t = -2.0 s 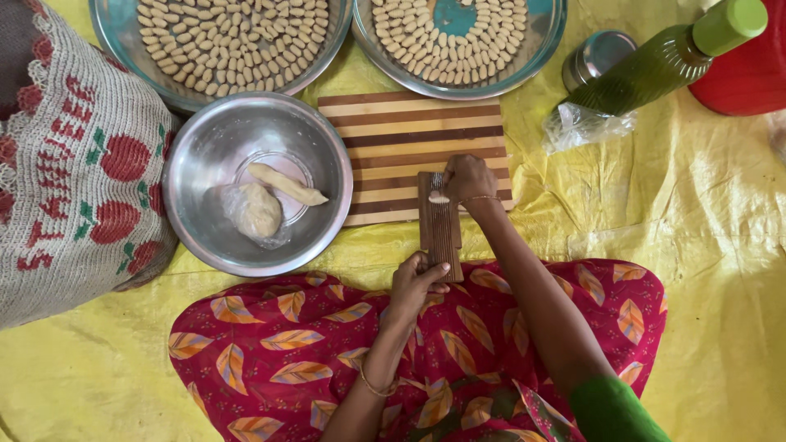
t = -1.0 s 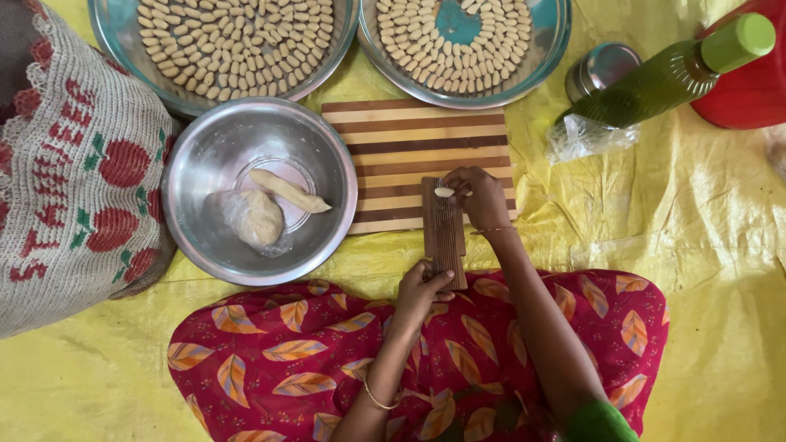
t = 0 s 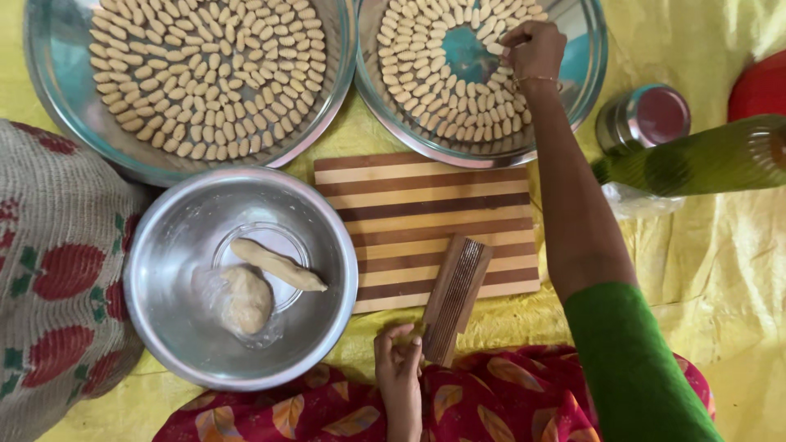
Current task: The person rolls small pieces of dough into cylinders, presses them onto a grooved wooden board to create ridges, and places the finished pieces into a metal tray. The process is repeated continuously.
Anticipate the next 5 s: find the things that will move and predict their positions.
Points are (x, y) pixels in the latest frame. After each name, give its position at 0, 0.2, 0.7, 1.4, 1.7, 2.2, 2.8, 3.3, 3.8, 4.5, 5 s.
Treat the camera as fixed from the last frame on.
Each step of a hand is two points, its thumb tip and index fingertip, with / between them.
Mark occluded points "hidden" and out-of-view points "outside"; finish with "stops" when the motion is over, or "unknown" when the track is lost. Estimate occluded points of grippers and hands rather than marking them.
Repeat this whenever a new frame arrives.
long dough log: (278, 265) (278, 265) (278, 265) (284, 310) (399, 405) (418, 396) (413, 386) (416, 383) (408, 371) (248, 257) (248, 257)
small dough piece: hidden hidden hidden hidden hidden hidden hidden (460, 342) (490, 300) hidden hidden
left hand: (418, 339)/(411, 328) (416, 343)/(412, 333) (418, 335)/(419, 326) (413, 293)/(424, 286) (424, 332)/(465, 337) (453, 345)/(458, 339) (440, 335)/(437, 326) (449, 343)/(446, 330) (406, 330)/(401, 324) (423, 329)/(435, 307) (393, 358)/(410, 292)
right hand: (504, 38)/(501, 33) (502, 33)/(497, 32) (413, 141)/(402, 131) (299, 309)/(294, 293) (439, 369)/(432, 352) (461, 353)/(461, 345) (460, 369)/(456, 347) (463, 344)/(461, 339) (486, 310)/(485, 300) (434, 361)/(425, 351) (418, 390)/(423, 314)

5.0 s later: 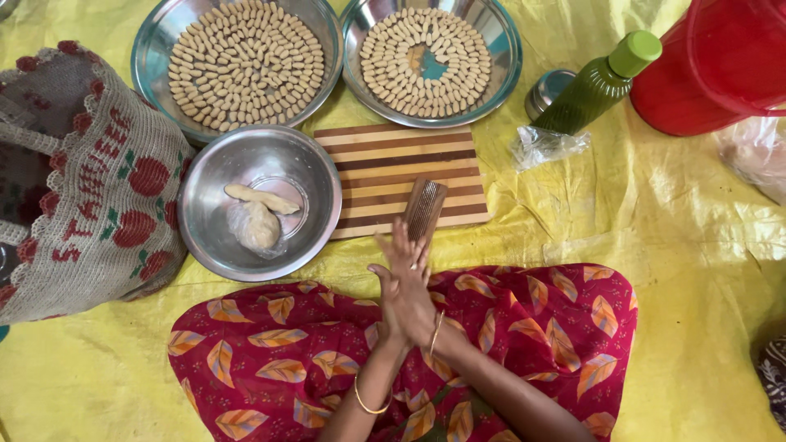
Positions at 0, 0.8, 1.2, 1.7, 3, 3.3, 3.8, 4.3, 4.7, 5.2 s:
small dough piece: hidden hidden hidden (390, 286) hidden (407, 268) stops
left hand: (369, 266)/(386, 230) (370, 257)/(392, 224) (353, 254)/(359, 225) (375, 250)/(376, 243) (370, 252)/(369, 247) (380, 257)/(379, 250) (393, 255)/(388, 248) (395, 256)/(390, 249) (395, 257)/(391, 248) (404, 262)/(407, 250)
right hand: (384, 273)/(391, 229) (383, 281)/(374, 246) (392, 269)/(386, 257) (390, 287)/(382, 278) (391, 286)/(383, 278) (415, 271)/(403, 263) (415, 269)/(405, 260) (418, 261)/(409, 265) stops

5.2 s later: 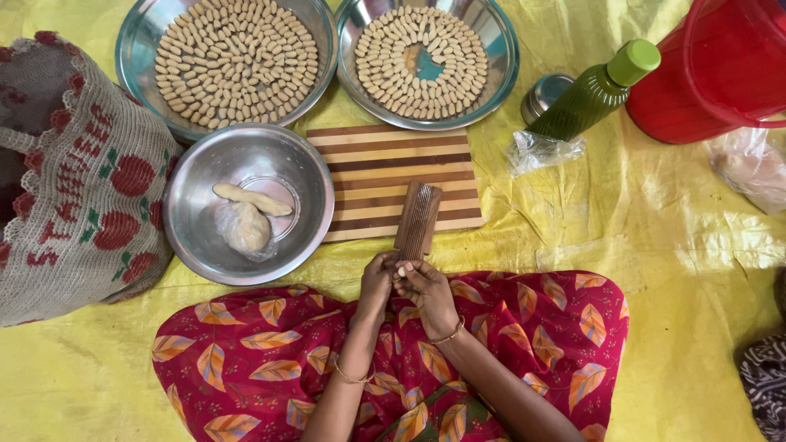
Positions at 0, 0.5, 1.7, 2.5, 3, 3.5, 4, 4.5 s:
small dough piece: (402, 271) (403, 271) (411, 225) (408, 202) (449, 120) (445, 72) (449, 77) hidden
left hand: (396, 265)/(399, 252) (401, 265)/(409, 268) (422, 288)/(415, 286) (420, 279)/(415, 277) (407, 283)/(392, 275) (370, 277)/(366, 270) (369, 276)/(367, 270) (376, 259)/(378, 254)
right hand: (409, 266)/(400, 267) (409, 266)/(401, 262) (409, 219)/(412, 209) (406, 205)/(408, 195) (453, 121)/(449, 113) (450, 65)/(449, 62) (456, 69)/(458, 66) (303, 200)/(300, 188)

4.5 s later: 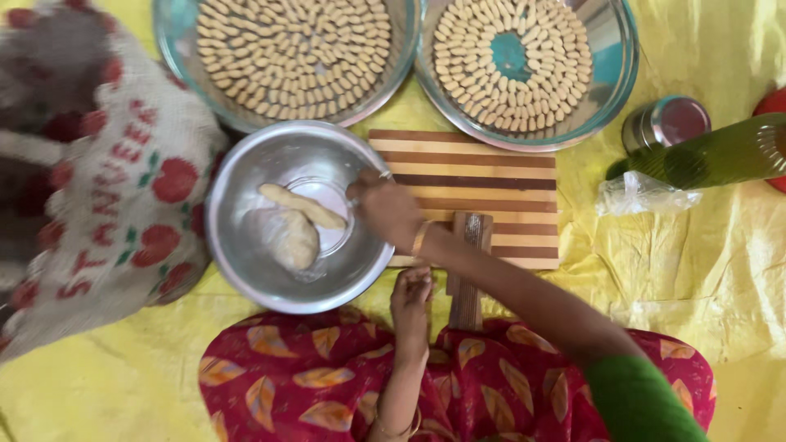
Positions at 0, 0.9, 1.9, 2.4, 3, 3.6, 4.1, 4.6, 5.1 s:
long dough log: (302, 205) (443, 349) (385, 269) (317, 217) stops
small dough piece: hidden hidden hidden (442, 310) (444, 320) (446, 330) (444, 310) (469, 245) (465, 225)
left hand: (427, 278)/(429, 273) (479, 297)/(493, 293) (359, 270)/(342, 248) (463, 290)/(464, 255) (423, 297)/(455, 246) (419, 288)/(461, 248) (419, 263)/(417, 251) (468, 281)/(458, 285) (464, 289)/(457, 293)
right hand: (356, 207)/(354, 193) (489, 306)/(487, 293) (525, 283)/(526, 275) (468, 305)/(454, 299) (432, 260)/(468, 240) (438, 262)/(478, 242) (452, 311)/(442, 299) (458, 247)/(464, 236) (470, 211)/(475, 211)

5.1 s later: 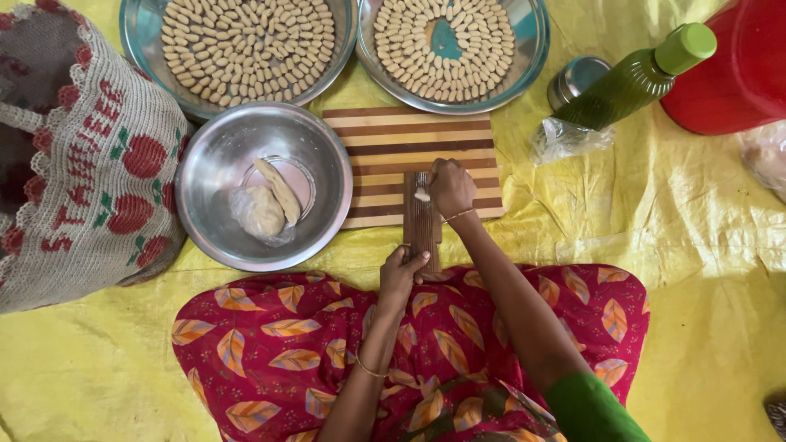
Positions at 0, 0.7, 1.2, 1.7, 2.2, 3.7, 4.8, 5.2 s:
long dough log: (280, 190) (280, 190) (280, 190) (280, 190) (280, 190) (395, 295) (295, 183) (290, 184)
small dough piece: (422, 195) (428, 180) (474, 81) (465, 59) hidden hidden hidden hidden
small dough piece: hidden hidden hidden hidden hidden (435, 265) (448, 244) hidden
left hand: (428, 253)/(423, 258) (429, 262)/(423, 268) (390, 247)/(392, 243) (391, 254)/(397, 254) (398, 248)/(402, 245) (432, 264)/(432, 257) (313, 229)/(299, 203) (418, 248)/(421, 218)
right hand: (425, 182)/(429, 181) (431, 172)/(429, 169) (480, 65)/(478, 62) (465, 58)/(472, 53) (349, 138)/(347, 128) (436, 269)/(437, 259) (450, 247)/(448, 238) (427, 255)/(414, 243)

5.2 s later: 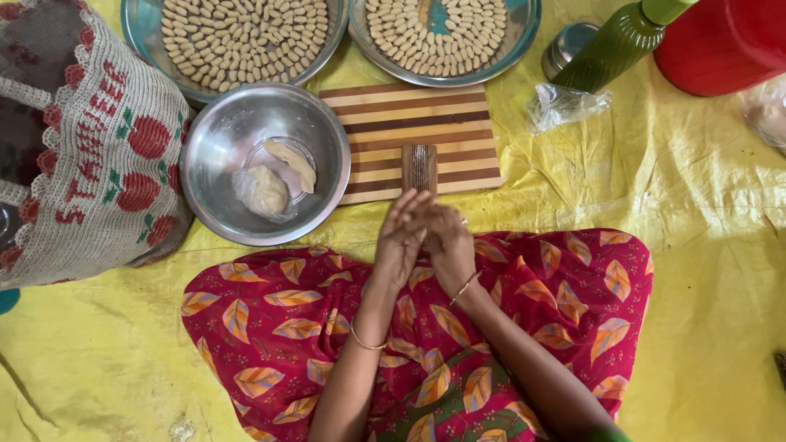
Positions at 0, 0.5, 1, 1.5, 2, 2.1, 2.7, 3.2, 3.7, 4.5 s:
grooved wooden board: (420, 189) (420, 189) (420, 189) (420, 189) (420, 189) (420, 189) (422, 198) (422, 206) (424, 207) (428, 214)
small dough piece: hidden hidden hidden hidden (420, 231) (422, 225) (432, 195) (421, 187) (423, 173) (440, 99)
left hand: (420, 221)/(422, 194) (378, 220)/(406, 189) (377, 224)/(401, 187) (359, 223)/(406, 195) (382, 218)/(423, 207) (376, 220)/(414, 205) (428, 227)/(425, 226) (429, 236)/(423, 236) (431, 238)/(427, 237) (406, 236)/(403, 240)
right hand: (429, 229)/(415, 217) (380, 226)/(405, 187) (380, 225)/(399, 190) (411, 222)/(402, 214) (421, 227)/(410, 214) (415, 237)/(405, 224) (426, 193)/(428, 186) (415, 187)/(425, 175) (418, 160)/(428, 155) (457, 95)/(453, 87)

